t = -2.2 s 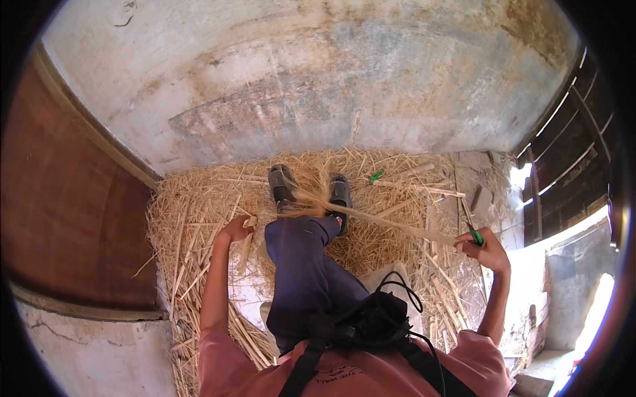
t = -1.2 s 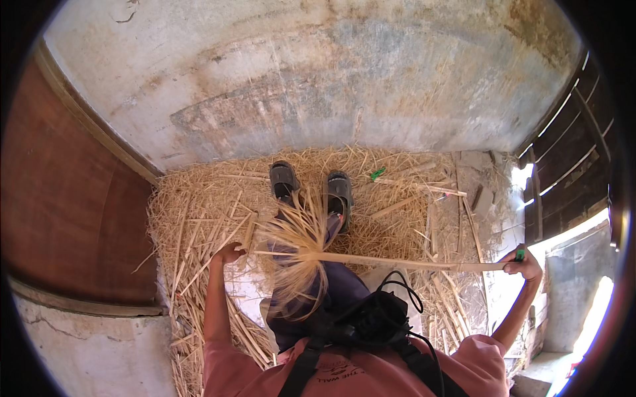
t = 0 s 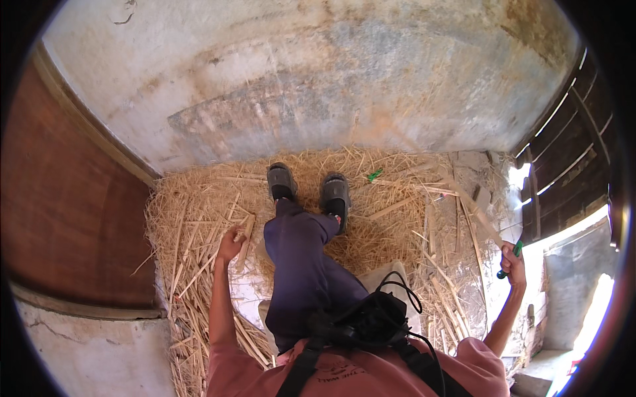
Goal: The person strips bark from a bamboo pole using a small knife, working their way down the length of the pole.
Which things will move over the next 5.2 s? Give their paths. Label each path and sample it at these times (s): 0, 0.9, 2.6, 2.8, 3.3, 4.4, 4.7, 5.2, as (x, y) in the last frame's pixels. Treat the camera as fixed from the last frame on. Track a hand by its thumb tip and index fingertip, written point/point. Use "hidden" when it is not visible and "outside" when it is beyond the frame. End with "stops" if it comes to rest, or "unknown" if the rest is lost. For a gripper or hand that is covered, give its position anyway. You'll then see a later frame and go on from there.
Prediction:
bamboo strip with frayed shavings: (462, 197) (347, 204) (402, 196) (426, 169) (369, 136) (380, 124) (384, 137) (383, 140)
small green-handled knife: (513, 256) (475, 263) (501, 261) (503, 259) (439, 239) (372, 231) (362, 239) (356, 238)
left hand: (245, 235)/(240, 226) (289, 160)/(296, 127) (198, 191)/(196, 183) (203, 194)/(204, 191) (372, 210)/(375, 185) (325, 242)/(338, 246) (338, 256)/(334, 260) (342, 254)/(327, 259)
right hand: (502, 248)/(498, 244) (465, 267)/(457, 263) (492, 263)/(486, 258) (497, 258)/(491, 251) (431, 232)/(417, 224) (364, 244)/(372, 223) (354, 253)/(360, 231) (349, 252)/(357, 228)

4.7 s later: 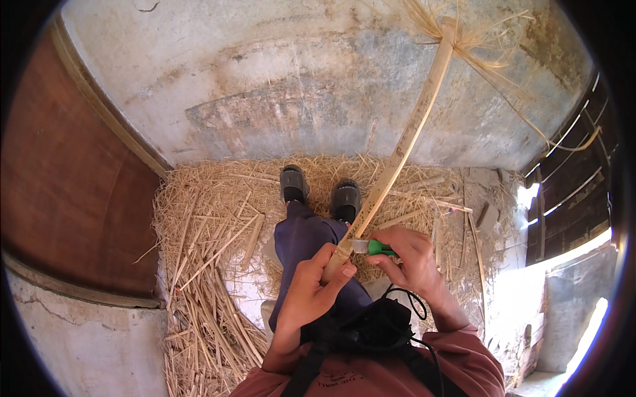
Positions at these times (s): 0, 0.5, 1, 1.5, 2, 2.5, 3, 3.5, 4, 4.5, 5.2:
bamboo strip with frayed shavings: (403, 147) (402, 150) (403, 150) (402, 133) (393, 131) (400, 137) (403, 138) (405, 157) (398, 148) (394, 151) (397, 164)
small green-handled knife: (375, 247) (368, 246) (368, 247) (371, 246) (368, 246) (373, 244) (372, 252) (418, 206) (370, 246) (382, 224) (372, 243)
left hand: (349, 263)/(345, 266) (354, 261)/(338, 265) (353, 256)/(341, 262) (352, 255)/(351, 244) (345, 253)/(351, 250) (349, 261)/(348, 247) (354, 263)/(348, 242) (349, 264)/(346, 246) (351, 260)/(343, 241) (347, 264)/(341, 244) (350, 263)/(344, 246)
right hand: (365, 261)/(373, 238) (361, 260)/(370, 236) (362, 260)/(371, 236) (359, 258)/(371, 238) (356, 258)/(369, 241) (373, 242)/(385, 228) (364, 264)/(375, 244) (396, 218)/(405, 205) (364, 257)/(376, 238) (384, 224)/(393, 211) (366, 250)/(375, 234)

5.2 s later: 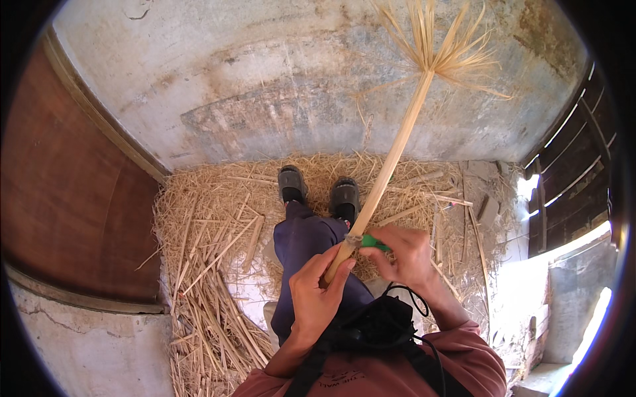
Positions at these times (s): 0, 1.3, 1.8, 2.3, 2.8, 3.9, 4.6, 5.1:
bamboo strip with frayed shavings: (392, 161) (380, 162) (395, 140) (343, 141) (362, 134) (391, 148) (407, 142) (410, 143)
small green-handled knife: (370, 241) (436, 196) (377, 242) (387, 241) (378, 256) (409, 238) (392, 240) (380, 249)
left hand: (348, 262)/(341, 246) (339, 244)/(347, 246) (357, 253)/(359, 239) (365, 257)/(346, 235) (363, 252)/(349, 234) (382, 254)/(369, 232) (370, 255)/(368, 238) (371, 256)/(361, 228)
right hand: (364, 248)/(372, 232) (430, 206)/(434, 202) (369, 253)/(378, 237) (383, 247)/(386, 232) (384, 248)/(376, 262) (399, 248)/(405, 236) (379, 253)/(389, 236) (370, 262)/(381, 242)

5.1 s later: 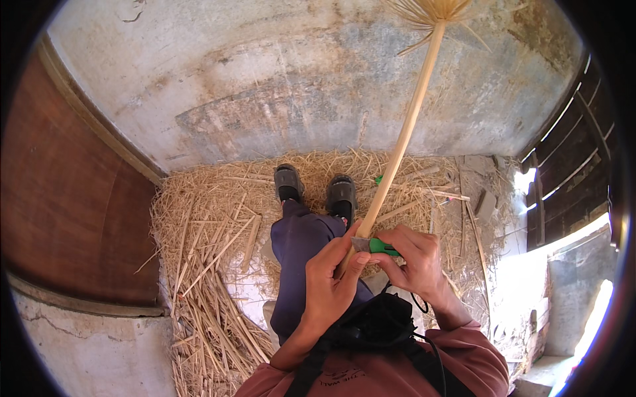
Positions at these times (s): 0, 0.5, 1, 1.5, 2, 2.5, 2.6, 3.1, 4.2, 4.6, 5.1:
bamboo strip with frayed shavings: (403, 139) (399, 144) (398, 150) (400, 155) (392, 145) (390, 146) (393, 149) (391, 150) (395, 190) (392, 160) (392, 165)
small green-handled knife: (377, 245) (374, 241) (374, 244) (408, 220) (369, 247) (371, 238) (396, 215) (370, 249) (467, 166) (371, 249) (401, 213)
left hand: (367, 253)/(357, 225) (361, 248)/(352, 226) (364, 252)/(351, 227) (363, 255)/(350, 231) (361, 253)/(350, 229) (356, 248)/(348, 228) (355, 253)/(348, 235) (360, 256)/(350, 233) (349, 273)/(344, 256) (362, 257)/(353, 234) (358, 257)/(346, 239)
right hand: (366, 258)/(377, 239) (373, 246)/(385, 229) (366, 255)/(377, 237) (390, 229)/(401, 216) (364, 257)/(372, 238) (365, 248)/(375, 231) (400, 212)/(407, 199) (362, 259)/(371, 242) (453, 170)/(451, 168) (366, 259)/(372, 242) (385, 230)/(394, 216)

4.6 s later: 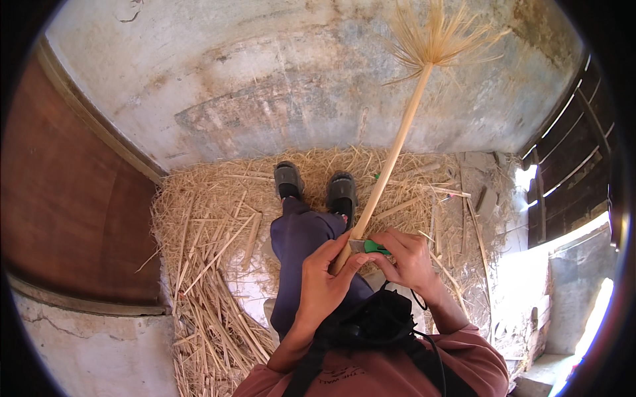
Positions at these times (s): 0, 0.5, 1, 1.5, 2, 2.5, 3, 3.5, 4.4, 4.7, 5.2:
bamboo strip with frayed shavings: (393, 157) (393, 162) (389, 157) (398, 162) (390, 157) (383, 155) (394, 152) (390, 159) (391, 159) (372, 156) (392, 155)
small green-handled knife: (372, 246) (403, 210) (367, 242) (374, 243) (370, 241) (405, 200) (369, 244) (369, 238) (372, 234) (423, 195) (363, 242)
left hand: (363, 254)/(354, 231) (359, 254)/(346, 236) (353, 251)/(345, 234) (358, 252)/(349, 238) (355, 250)/(348, 239) (352, 258)/(346, 253) (350, 251)/(344, 246) (353, 248)/(344, 243) (350, 249)/(343, 246) (342, 256)/(335, 256) (351, 252)/(343, 246)
right hand: (367, 257)/(372, 239) (386, 227)/(395, 213) (367, 249)/(373, 233) (372, 249)/(377, 235) (366, 251)/(374, 235) (400, 211)/(406, 203) (363, 255)/(371, 239) (364, 248)/(373, 234) (388, 221)/(395, 210) (416, 201)/(419, 194) (359, 251)/(366, 235)

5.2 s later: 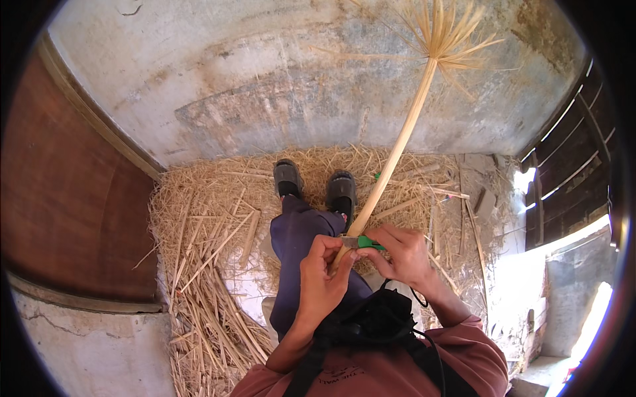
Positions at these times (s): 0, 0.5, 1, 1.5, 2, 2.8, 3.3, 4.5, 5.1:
bamboo strip with frayed shavings: (396, 155) (392, 152) (380, 143) (385, 144) (395, 147) (365, 139) (374, 135) (384, 136) (374, 137)

